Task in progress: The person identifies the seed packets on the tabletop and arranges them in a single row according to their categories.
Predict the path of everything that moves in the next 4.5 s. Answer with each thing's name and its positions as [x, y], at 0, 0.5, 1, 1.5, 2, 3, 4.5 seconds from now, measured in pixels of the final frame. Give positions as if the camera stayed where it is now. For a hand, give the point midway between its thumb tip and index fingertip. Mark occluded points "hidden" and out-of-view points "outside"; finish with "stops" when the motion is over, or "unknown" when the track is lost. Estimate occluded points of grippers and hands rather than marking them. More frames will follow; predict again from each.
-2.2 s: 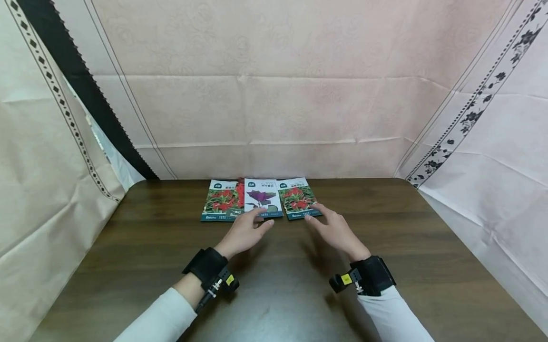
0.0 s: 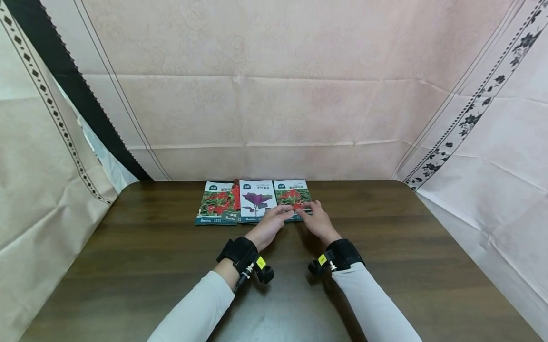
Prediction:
seed packet with red flowers and green leaves: [293, 200] [297, 201] [296, 200] [297, 201] [297, 203] [295, 201] [279, 214]
left hand: [291, 209] [292, 208] [292, 209] [286, 205] [284, 206] [282, 213] [258, 224]

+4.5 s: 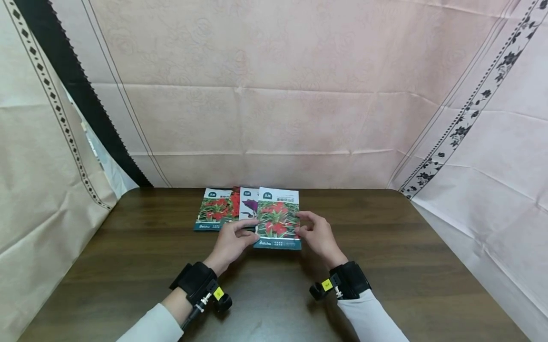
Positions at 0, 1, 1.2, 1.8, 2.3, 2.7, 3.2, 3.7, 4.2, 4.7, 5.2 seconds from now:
seed packet with red flowers and green leaves: [277, 219] [264, 222] [262, 224] [256, 231] [242, 251] [227, 265] [212, 274] stops
left hand: [257, 229] [244, 233] [243, 234] [238, 235] [227, 245] [216, 260] [201, 269] [197, 274] stops
right hand: [293, 222] [282, 226] [280, 227] [272, 230] [257, 249] [240, 266] [225, 274] stops

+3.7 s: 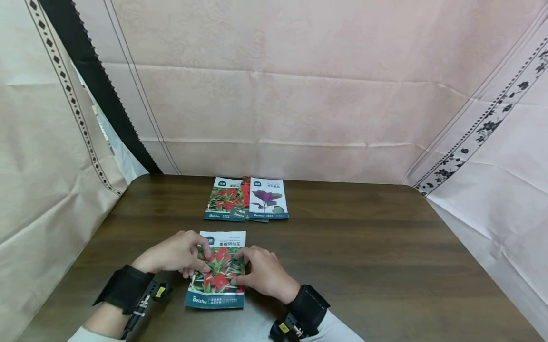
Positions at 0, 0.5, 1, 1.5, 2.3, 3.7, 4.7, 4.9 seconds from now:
left hand: [207, 265] [207, 265] [207, 265] [207, 264] [210, 262] [233, 230] [246, 211] [247, 210]
right hand: [230, 270] [231, 270] [232, 269] [232, 269] [229, 266] [258, 219] [261, 206] [259, 202]

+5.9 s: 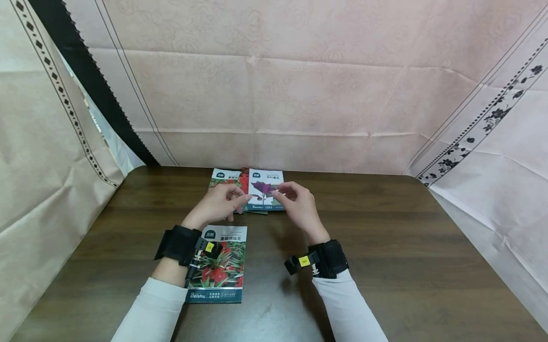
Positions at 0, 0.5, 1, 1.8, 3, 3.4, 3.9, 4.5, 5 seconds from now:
right hand: [273, 190] [277, 193] [285, 192] [290, 194] [286, 197] [286, 198] [286, 200] stops

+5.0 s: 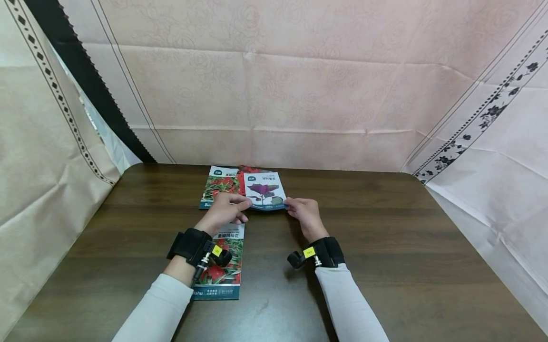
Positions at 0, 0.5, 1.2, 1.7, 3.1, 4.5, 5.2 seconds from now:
white seed packet with purple flower: [265, 191] [264, 191] [262, 187] [265, 181] [259, 184] [273, 201] [277, 214]
left hand: [248, 201] [250, 202] [251, 208] [247, 204] [242, 193] [251, 205] [255, 215]
right hand: [284, 199] [286, 201] [287, 199] [288, 196] [282, 199] [295, 188] [299, 188]

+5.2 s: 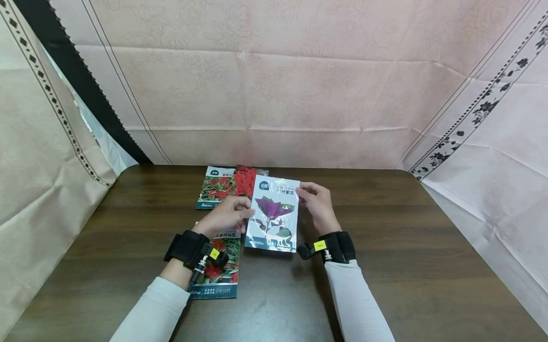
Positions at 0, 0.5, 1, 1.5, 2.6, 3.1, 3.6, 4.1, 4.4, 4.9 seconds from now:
white seed packet with purple flower: [273, 213] [270, 219] [261, 234] [260, 239] [260, 257] stops
left hand: [251, 214] [248, 202] [240, 197] [240, 204] [248, 223] [246, 229] [246, 230] [244, 225] [239, 216] [234, 205]
right hand: [295, 187] [289, 192] [276, 201] [274, 204] [265, 219] [264, 223] [264, 224] [267, 219] [271, 209] [266, 206]

